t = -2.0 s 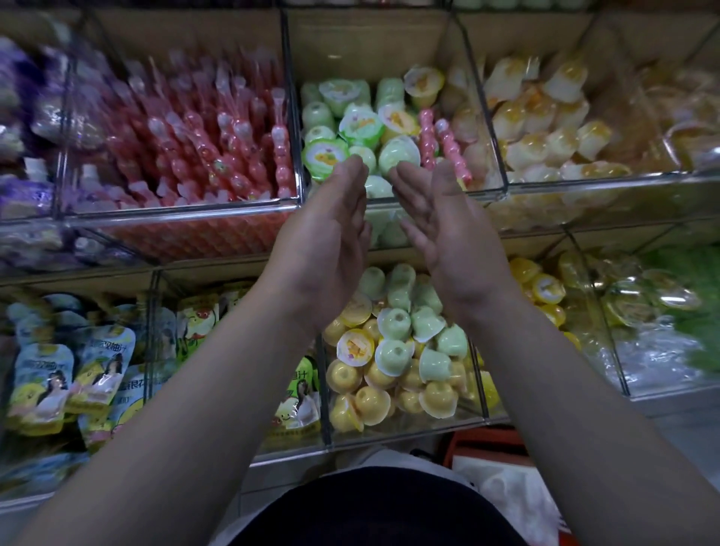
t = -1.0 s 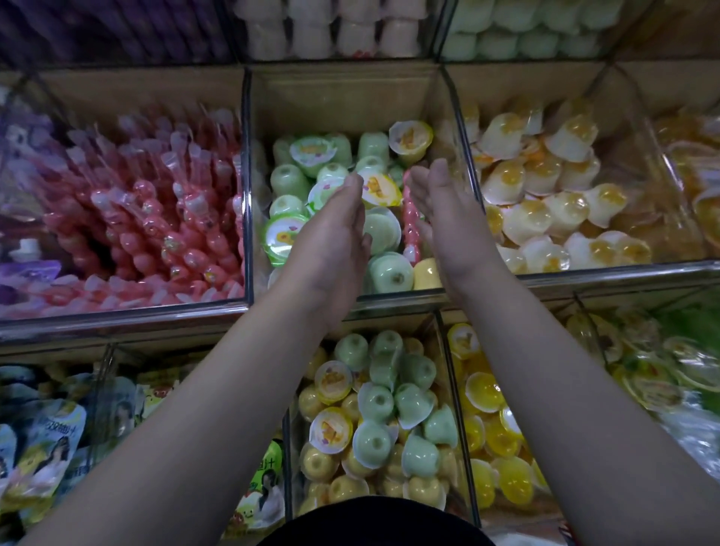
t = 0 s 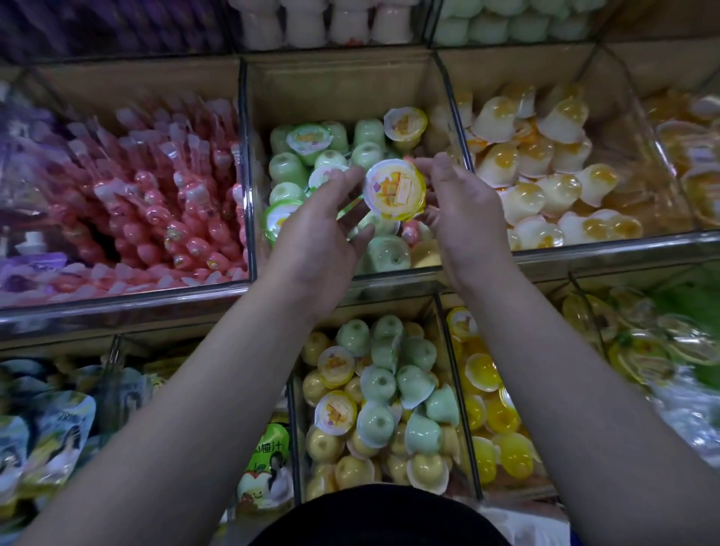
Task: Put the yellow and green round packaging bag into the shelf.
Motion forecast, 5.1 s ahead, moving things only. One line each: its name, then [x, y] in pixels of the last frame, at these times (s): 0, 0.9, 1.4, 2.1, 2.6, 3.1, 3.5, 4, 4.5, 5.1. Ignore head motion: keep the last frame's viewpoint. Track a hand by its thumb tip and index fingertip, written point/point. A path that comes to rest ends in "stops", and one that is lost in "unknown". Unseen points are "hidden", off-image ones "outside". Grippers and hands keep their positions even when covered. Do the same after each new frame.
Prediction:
yellow jelly cup: [395, 189] [356, 322] [364, 390] [375, 453] [394, 455] [387, 471] stops
left hand: [343, 171]/[373, 168] [301, 325]/[330, 312] [313, 400]/[341, 382] [345, 458]/[361, 454] [374, 451]/[380, 449] [372, 466]/[382, 469] [379, 472]/[389, 469] [363, 451]/[370, 431] [331, 446]/[353, 419] [268, 419]/[307, 373]
right hand: [431, 146]/[399, 160] [367, 326]/[367, 312] [374, 399]/[374, 385] [384, 457]/[382, 446] [408, 449]/[400, 439] [405, 458]/[396, 457] [412, 452]/[402, 451] [398, 443]/[385, 454] [372, 447]/[349, 436] [321, 431]/[301, 411]

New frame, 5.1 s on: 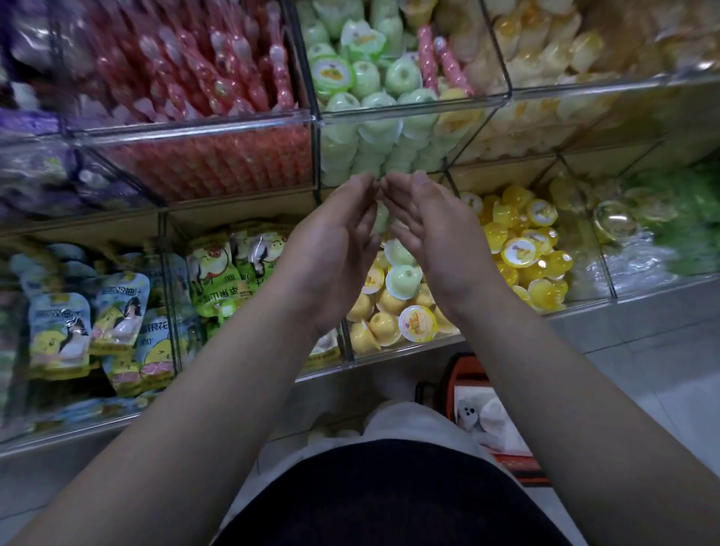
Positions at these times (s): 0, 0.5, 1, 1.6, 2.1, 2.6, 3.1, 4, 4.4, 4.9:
yellow jelly cup: [456, 106] [456, 106] [456, 106] [456, 106] [441, 93] [452, 69] [458, 77] [402, 216] [390, 237] [378, 237]
left hand: [361, 173]/[374, 167] [372, 51]/[375, 53] outside [438, 3]/[462, 4] [451, 5]/[469, 16] [465, 60]/[452, 26] [478, 83]/[465, 33] [395, 208]/[386, 167] [384, 233]/[383, 201] [382, 243]/[386, 218]
right hand: [408, 168]/[383, 174] [452, 49]/[412, 51] outside outside/[433, 21] [429, 41]/[414, 69] [440, 35]/[424, 48] [449, 48]/[429, 53] [400, 194]/[384, 201] [388, 216]/[379, 224] [366, 247]/[365, 222]

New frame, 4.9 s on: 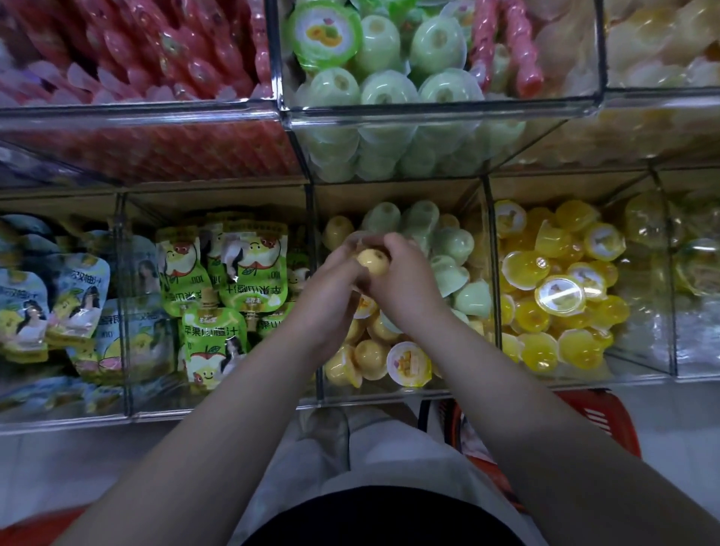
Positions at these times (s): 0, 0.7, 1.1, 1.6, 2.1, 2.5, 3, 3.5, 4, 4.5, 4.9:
pale green jelly cup: [416, 236] [411, 239] [426, 240] [433, 233] [423, 217] [429, 176] [406, 55] [327, 3] [324, 2] [324, 16] [324, 16]
left hand: [371, 279]/[386, 243] [374, 260]/[384, 232] [407, 244]/[415, 230] [416, 240]/[435, 220] [388, 214]/[419, 192] [372, 174]/[409, 146] [368, 61]/[393, 5] [349, 21]/outside [340, 32]/outside [357, 1]/outside [343, 102]/[382, 83]
right hand: [356, 273]/[362, 239] [399, 245]/[402, 220] [427, 247]/[433, 216] [421, 249]/[432, 213] [399, 237]/[419, 191] [392, 200]/[429, 129] [372, 83]/outside [340, 37]/outside [325, 35]/outside outside [446, 108]/[415, 90]

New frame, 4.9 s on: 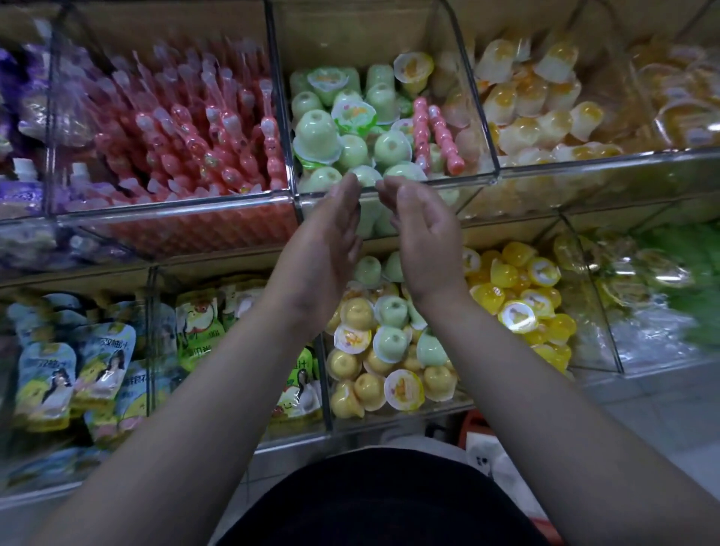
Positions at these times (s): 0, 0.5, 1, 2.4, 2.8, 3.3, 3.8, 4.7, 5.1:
pale green jelly cup: [390, 311] [390, 311] [390, 311] [387, 313] [381, 307] [368, 278] [349, 205] [332, 165] [324, 169]
left hand: [340, 189]/[361, 176] [360, 236]/[380, 223] [370, 250]/[382, 245] [360, 281]/[380, 284] [351, 270]/[368, 273] [329, 245]/[363, 245] [312, 164]/[353, 165] [317, 114]/[334, 103] [308, 122]/[322, 111]
right hand: [401, 187]/[382, 179] [417, 248]/[399, 240] [413, 269]/[402, 266] [384, 323]/[380, 293] [377, 317]/[377, 283] [351, 289]/[363, 252] [325, 214]/[346, 168] [319, 178]/[325, 141] [331, 140]/[328, 132]

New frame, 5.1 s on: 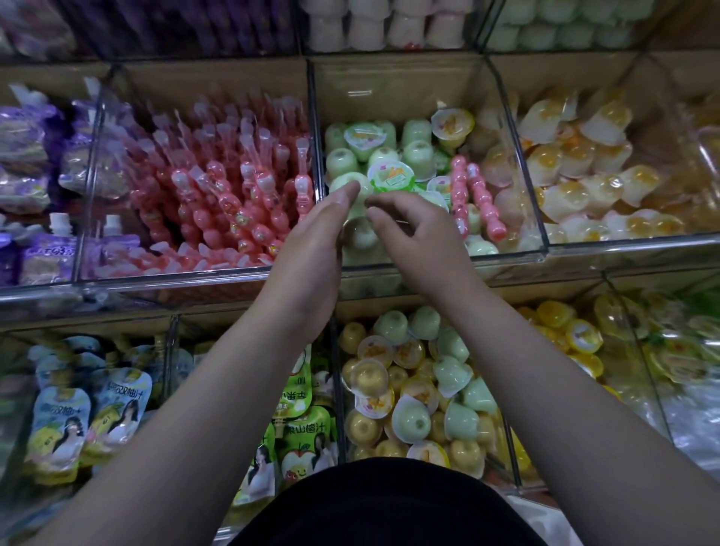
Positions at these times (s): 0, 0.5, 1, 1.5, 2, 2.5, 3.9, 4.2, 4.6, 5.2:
pale green jelly cup: [411, 419] [411, 419] [411, 419] [411, 419] [411, 419] [411, 419] [419, 420] [421, 409] [427, 375] [438, 288]
left hand: [348, 197]/[361, 180] [351, 214]/[368, 193] [367, 287]/[390, 262] [381, 340]/[400, 311] [402, 357]/[415, 336] [403, 365]/[415, 351] [394, 391]/[412, 396] [398, 377]/[422, 376] [392, 344]/[424, 342] [414, 263]/[437, 257]
right hand: [369, 211]/[365, 199] [413, 198]/[384, 187] [435, 292]/[404, 270] [451, 359]/[426, 330] [464, 376]/[440, 356] [446, 384]/[435, 378] [412, 436]/[416, 401] [413, 426]/[419, 386] [421, 394]/[424, 354] [427, 308]/[435, 256]

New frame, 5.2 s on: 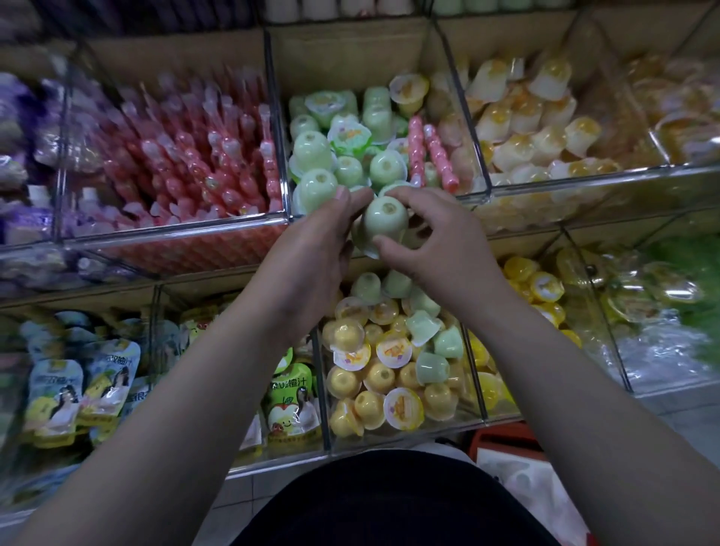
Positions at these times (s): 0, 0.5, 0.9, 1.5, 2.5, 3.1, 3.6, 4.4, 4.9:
pale green jelly cup: [384, 221] [376, 166] [367, 154] [360, 151] [374, 173] stops
left hand: [352, 190]/[381, 194] [358, 144]/[370, 141] [357, 130]/[364, 133] [346, 121]/[348, 122] [356, 191]/[358, 185] [373, 233]/[387, 220] [395, 248]/[403, 242] [401, 292]/[407, 287] [400, 301]/[416, 303]
right hand: [376, 240]/[382, 195] [369, 185]/[369, 149] [362, 177]/[363, 143] [353, 169]/[356, 129] [395, 173]/[387, 150] [425, 250]/[413, 230] [434, 269]/[427, 258] [412, 293]/[408, 288] [416, 339]/[405, 312]

